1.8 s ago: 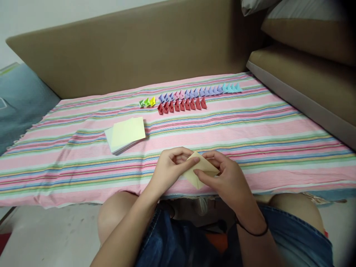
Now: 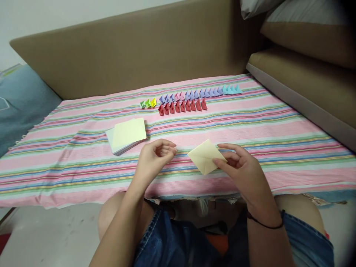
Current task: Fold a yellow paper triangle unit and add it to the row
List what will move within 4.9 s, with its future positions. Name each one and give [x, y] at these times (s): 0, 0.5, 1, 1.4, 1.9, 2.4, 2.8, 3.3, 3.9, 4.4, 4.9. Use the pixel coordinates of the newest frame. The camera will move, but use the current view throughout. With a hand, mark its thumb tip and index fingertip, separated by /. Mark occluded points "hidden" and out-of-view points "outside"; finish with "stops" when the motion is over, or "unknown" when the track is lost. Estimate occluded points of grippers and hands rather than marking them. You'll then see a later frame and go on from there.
folded pale yellow paper: [206, 156] [199, 144] [197, 162] [197, 163] [206, 163] [207, 165] [204, 165] [204, 168] [204, 169] [198, 164] [198, 165]
left hand: [180, 152]/[178, 150] [202, 156]/[201, 147] [193, 152]/[192, 157] [196, 157]/[198, 153] [204, 168]/[204, 153] [203, 160]/[201, 151] [199, 156]/[198, 149] [199, 157]/[200, 156] [200, 157]/[200, 160] [193, 152]/[193, 156] [193, 153]/[192, 157]
right hand: [213, 159]/[217, 147] [203, 162]/[200, 145] [211, 168]/[200, 162] [205, 173]/[200, 166] [218, 155]/[213, 160] [212, 157]/[214, 156] [207, 156]/[209, 156] [208, 158]/[210, 159] [207, 158]/[209, 161] [197, 164]/[205, 147] [198, 163]/[206, 147]

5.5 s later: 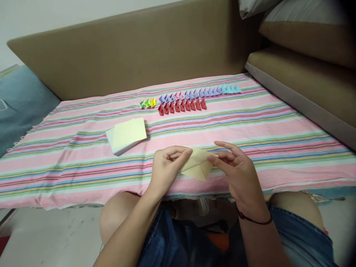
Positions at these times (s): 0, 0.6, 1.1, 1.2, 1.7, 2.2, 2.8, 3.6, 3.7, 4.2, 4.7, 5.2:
folded pale yellow paper: [198, 162] [199, 165] [200, 177] [202, 175] [202, 167] [201, 166] [203, 166] [202, 164] [205, 163] [199, 165] [197, 164] [197, 160]
left hand: [194, 151]/[192, 155] [194, 151]/[192, 156] [201, 160]/[201, 163] [205, 164]/[202, 162] [204, 169]/[199, 165] [205, 164]/[196, 157] [194, 159]/[190, 146] [199, 167]/[194, 159] [194, 163]/[189, 157] [204, 162]/[201, 162] [198, 160]/[194, 160] [198, 157]/[195, 156]
right hand: [210, 155]/[215, 142] [215, 153]/[210, 147] [200, 161]/[199, 164] [202, 159]/[201, 162] [204, 158]/[204, 159] [205, 158]/[206, 158] [209, 157]/[209, 158] [206, 162]/[209, 152] [209, 162]/[211, 151] [201, 165]/[201, 153] [214, 161]/[213, 151] [215, 166]/[206, 163]

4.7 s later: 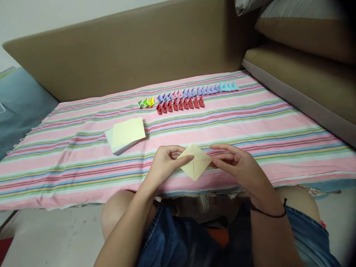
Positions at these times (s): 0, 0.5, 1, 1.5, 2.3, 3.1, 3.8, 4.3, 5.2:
left hand: [195, 158]/[192, 157] [195, 154]/[193, 154] [199, 157]/[195, 138] [200, 157]/[194, 138] [199, 152]/[202, 153] [194, 149]/[195, 153] [197, 152]/[197, 156] [196, 151]/[197, 157] [201, 160]/[193, 147]
right hand: [212, 158]/[210, 149] [212, 163]/[203, 160] [210, 159]/[210, 158] [208, 152]/[210, 154] [205, 154]/[208, 157] [197, 160]/[202, 149] [207, 154]/[205, 148] [206, 154]/[206, 161] [199, 158]/[202, 165]

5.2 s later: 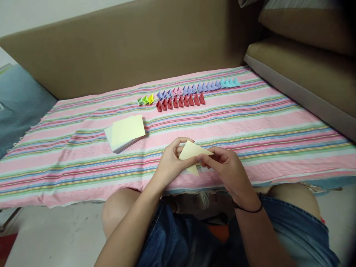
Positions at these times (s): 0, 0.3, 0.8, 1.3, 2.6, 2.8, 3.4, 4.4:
folded pale yellow paper: [192, 153] [192, 153] [188, 154] [192, 157] [201, 143] [192, 139] [195, 156] [196, 151]
left hand: [202, 157]/[194, 144] [200, 160]/[193, 149] [196, 161]/[191, 151] [199, 164]/[197, 154] [201, 154]/[199, 151] [198, 148]/[204, 144] [193, 152]/[189, 137] [198, 155]/[196, 140]
right hand: [200, 155]/[203, 162] [199, 155]/[201, 160] [213, 154]/[213, 156] [199, 160]/[198, 150] [209, 155]/[203, 151] [193, 160]/[190, 158] [203, 152]/[206, 149] [208, 151]/[209, 154]

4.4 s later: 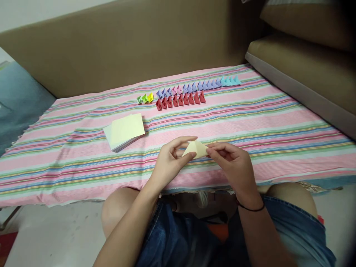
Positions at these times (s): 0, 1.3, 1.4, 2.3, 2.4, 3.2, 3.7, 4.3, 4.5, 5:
folded pale yellow paper: [196, 150] [197, 155] [198, 154] [195, 158] [195, 158] [193, 154] [195, 156] [196, 157] [196, 157] [197, 154]
left hand: [198, 154]/[196, 139] [204, 152]/[205, 152] [203, 152]/[203, 151] [199, 150]/[198, 147] [200, 151]/[198, 148] [191, 145]/[191, 144] [195, 148]/[193, 147] [197, 149]/[195, 148] [196, 149]/[194, 148] [200, 150]/[193, 136]
right hand: [208, 150]/[209, 153] [204, 153]/[208, 155] [204, 152]/[207, 155] [202, 153]/[206, 155] [202, 153]/[206, 155] [196, 156]/[195, 160] [199, 155]/[200, 160] [208, 151]/[205, 161] [209, 148]/[204, 159] [198, 156]/[199, 161]

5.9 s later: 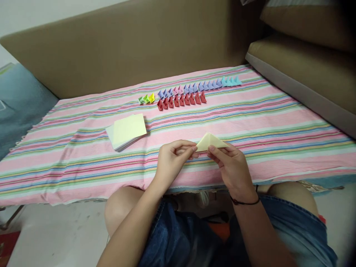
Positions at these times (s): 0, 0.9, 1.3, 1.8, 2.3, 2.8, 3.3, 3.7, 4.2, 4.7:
folded pale yellow paper: [210, 142] [201, 152] [201, 147] [200, 153] [197, 154] [197, 155] [198, 156] [201, 153] stops
left hand: [200, 149]/[197, 147] [199, 147]/[197, 146] [200, 147]/[197, 148] [202, 150]/[195, 142] [201, 148]/[196, 143] [201, 148]/[196, 145] [202, 149]/[196, 146] [200, 148]/[196, 141] [203, 149]/[205, 146] [207, 150]/[211, 145]
right hand: [210, 146]/[211, 144] [202, 153]/[202, 151] [210, 153]/[203, 150] [204, 151]/[208, 146] [205, 149]/[204, 148] [204, 150]/[202, 148] [204, 151]/[202, 145] [206, 150]/[207, 143] [206, 153]/[203, 143] [204, 153]/[202, 143]

